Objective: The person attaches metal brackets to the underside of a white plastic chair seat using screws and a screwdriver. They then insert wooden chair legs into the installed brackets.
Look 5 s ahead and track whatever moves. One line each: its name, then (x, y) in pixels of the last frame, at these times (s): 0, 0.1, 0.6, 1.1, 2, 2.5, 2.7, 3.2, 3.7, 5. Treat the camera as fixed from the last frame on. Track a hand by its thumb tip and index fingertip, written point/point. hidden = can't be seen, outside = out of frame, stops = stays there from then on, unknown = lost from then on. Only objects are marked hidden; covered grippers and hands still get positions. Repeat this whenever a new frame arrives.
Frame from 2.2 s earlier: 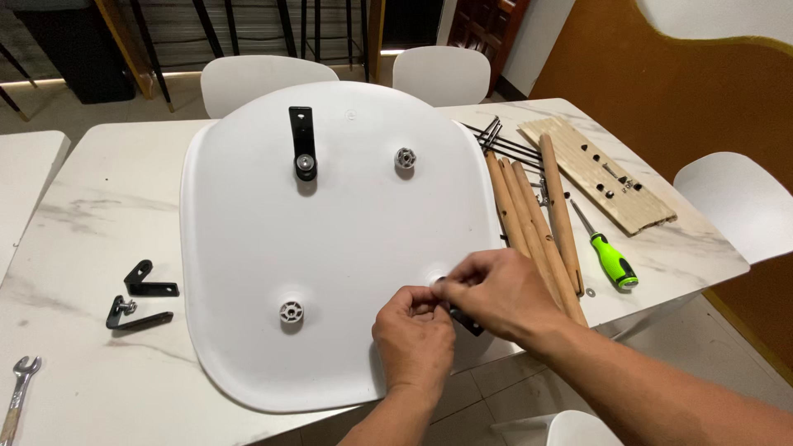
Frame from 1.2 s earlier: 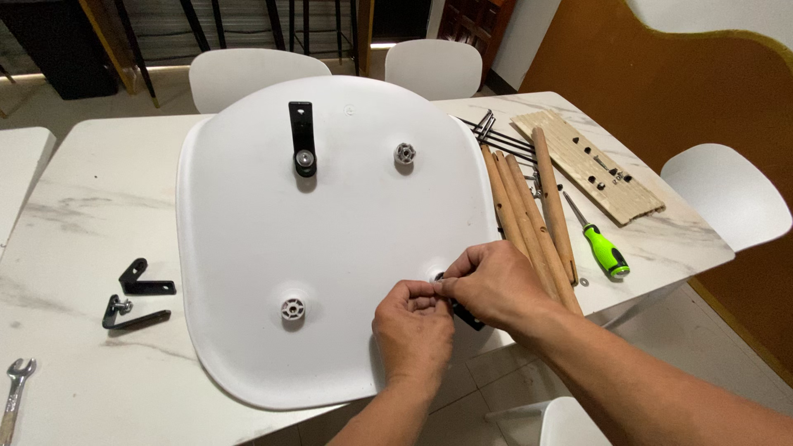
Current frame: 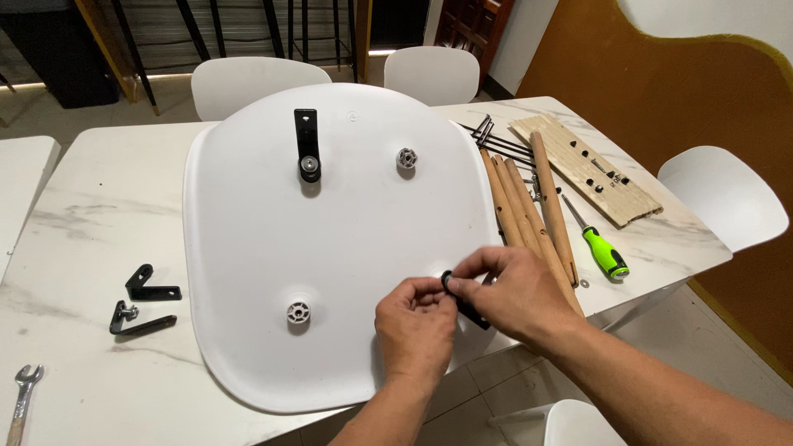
black metal L-bracket with bolt: (465, 305) (460, 289) (420, 196) (430, 192) (431, 184) (428, 179) (428, 177) (431, 180) (425, 174) (428, 187)
silver Allen key: hidden hidden hidden (472, 221) (498, 208) hidden hidden hidden hidden hidden
left hand: (451, 291)/(447, 290) (445, 275)/(442, 274) (410, 169)/(407, 166) (409, 172)/(401, 154) (417, 157)/(403, 151) (407, 164)/(404, 149) (406, 168)/(408, 150) (408, 172)/(411, 152) (403, 169)/(410, 148) (410, 167)/(413, 154)
right hand: (456, 286)/(461, 285) (447, 269)/(452, 253) (418, 170)/(421, 162) (424, 160)/(422, 156) (425, 158)/(433, 159) (427, 160)/(425, 150) (427, 157)/(425, 149) (424, 163)/(419, 154) (421, 160)/(431, 155) (408, 144)/(424, 171)

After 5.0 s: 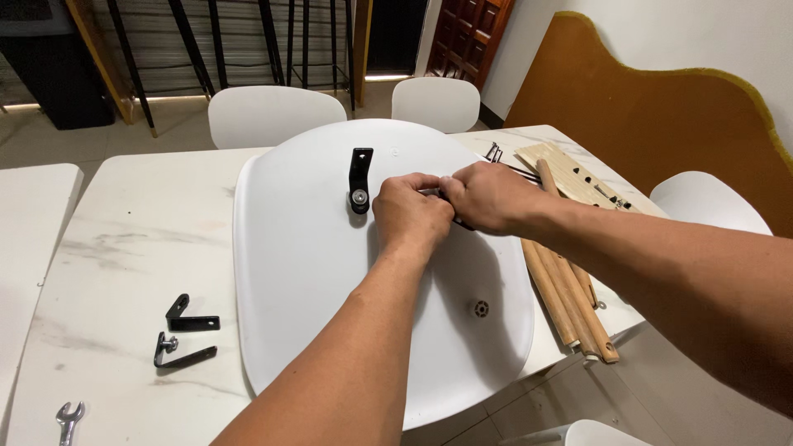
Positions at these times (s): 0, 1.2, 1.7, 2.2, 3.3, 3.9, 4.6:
silver Allen key: hidden (509, 238) (510, 241) (519, 234) (485, 179) (468, 170) (466, 175)
right hand: (440, 178)/(452, 202) (451, 181)/(447, 182) (457, 177)/(456, 186) (503, 206)/(491, 201) (495, 153)/(493, 149) (490, 152)/(484, 143) (486, 176)/(476, 160)

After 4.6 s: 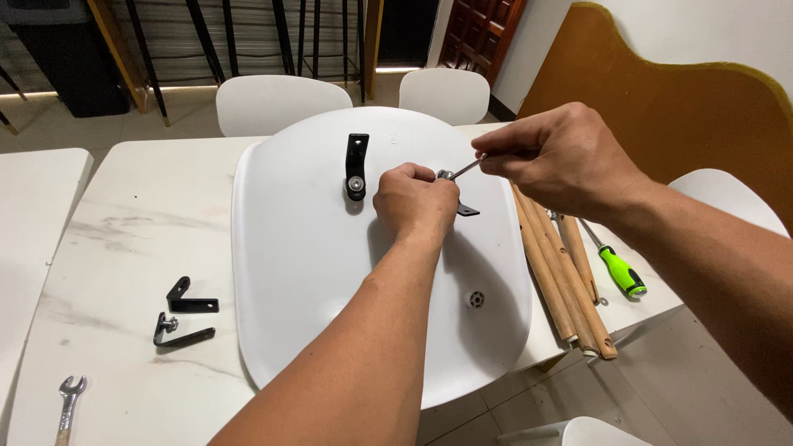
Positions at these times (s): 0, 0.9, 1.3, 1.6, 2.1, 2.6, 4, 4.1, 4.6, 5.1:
right hand: (489, 168)/(479, 151) (476, 163)/(472, 149) (474, 166)/(470, 170) (474, 188)/(469, 162) (478, 138)/(488, 162) (480, 166)/(495, 168) (486, 167)/(503, 172) (485, 166)/(500, 175) (473, 171)/(482, 173) (494, 157)/(492, 157)

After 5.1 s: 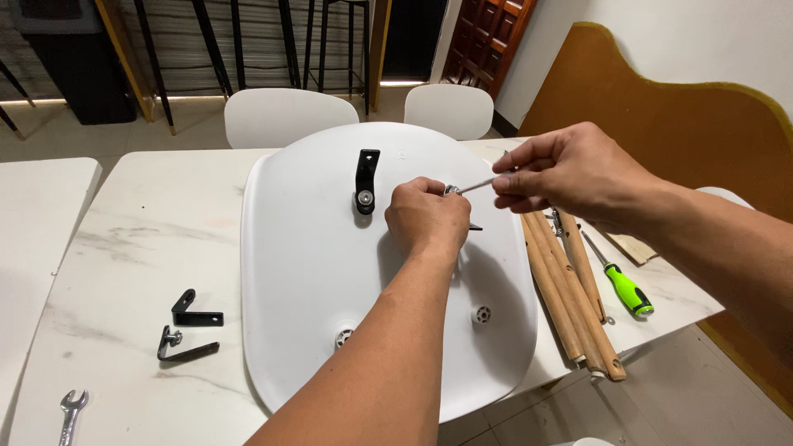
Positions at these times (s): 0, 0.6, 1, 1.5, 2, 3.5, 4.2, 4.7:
right hand: (503, 176)/(500, 176) (482, 203)/(474, 189) (493, 161)/(494, 159) (487, 197)/(505, 196) (493, 185)/(492, 168) (483, 191)/(474, 194) (494, 176)/(494, 171) (480, 185)/(504, 200)

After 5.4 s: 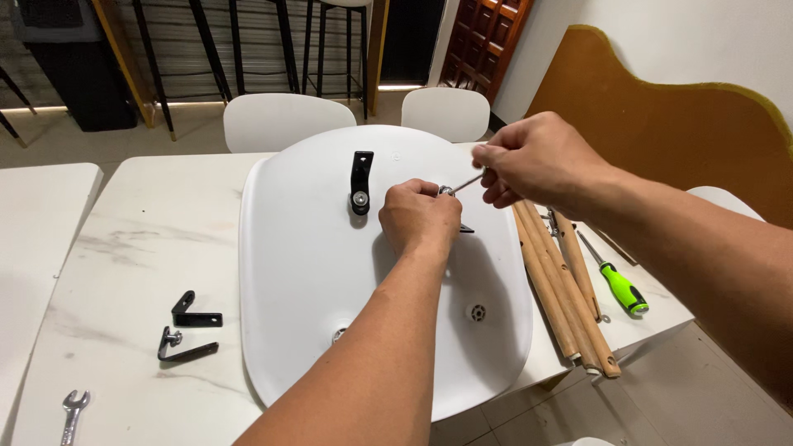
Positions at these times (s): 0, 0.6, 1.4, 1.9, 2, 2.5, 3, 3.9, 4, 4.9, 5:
black metal L-bracket with bolt: (463, 227) (465, 226) (455, 219) (445, 207) (443, 206) (438, 198) (439, 157) (440, 170) stops
silver Allen key: (468, 182) (469, 183) (467, 200) (464, 188) (464, 186) (465, 190) (454, 189) (458, 188) (456, 189) stops
left hand: (446, 206)/(446, 202) (444, 204)/(444, 198) (446, 207)/(441, 199) (450, 221)/(440, 220) (448, 217)/(436, 213) (437, 214)/(432, 204) (434, 156)/(442, 148) (433, 180)/(439, 178) stops
right hand: (474, 148)/(478, 171) (480, 170)/(496, 197) (478, 212)/(463, 196) (464, 167)/(467, 182) (474, 160)/(470, 165) (485, 180)/(483, 179) (462, 189)/(472, 187) (468, 197)/(472, 186) (471, 194)/(470, 191) (459, 179)/(465, 226) (462, 180)/(461, 222)

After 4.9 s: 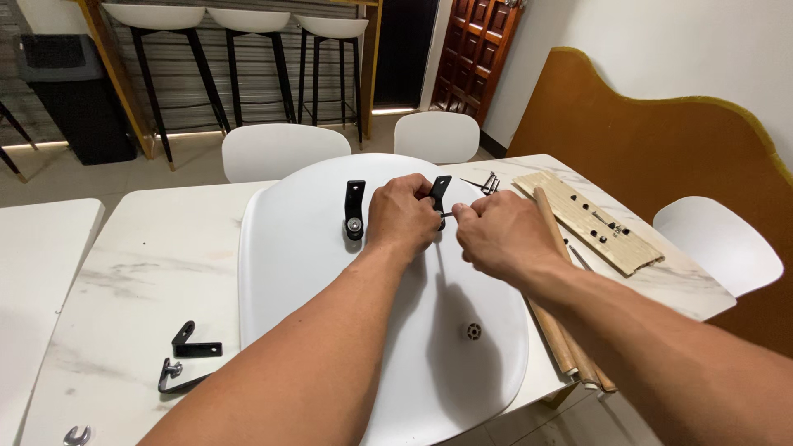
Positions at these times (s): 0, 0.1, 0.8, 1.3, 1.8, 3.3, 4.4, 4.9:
black metal L-bracket with bolt: (172, 380) (172, 380) (172, 380) (172, 380) (182, 396) (298, 403) (316, 391) (297, 383)
silver Allen key: (449, 214) (446, 215) (450, 213) (493, 322) (480, 353) (371, 374) (373, 380) (368, 369)
left hand: (426, 204)/(434, 203) (427, 204)/(434, 203) (431, 201)/(437, 199) (306, 326)/(313, 299) (180, 382)/(173, 389) (322, 367)/(329, 353) (329, 368)/(333, 359) (328, 358)/(337, 345)
right hand: (454, 205)/(462, 250) (457, 205)/(457, 245) (451, 216)/(464, 232) (536, 333)/(518, 344) (504, 367)/(484, 362) (349, 381)/(354, 375) (356, 379)/(351, 375) (350, 373)/(349, 376)

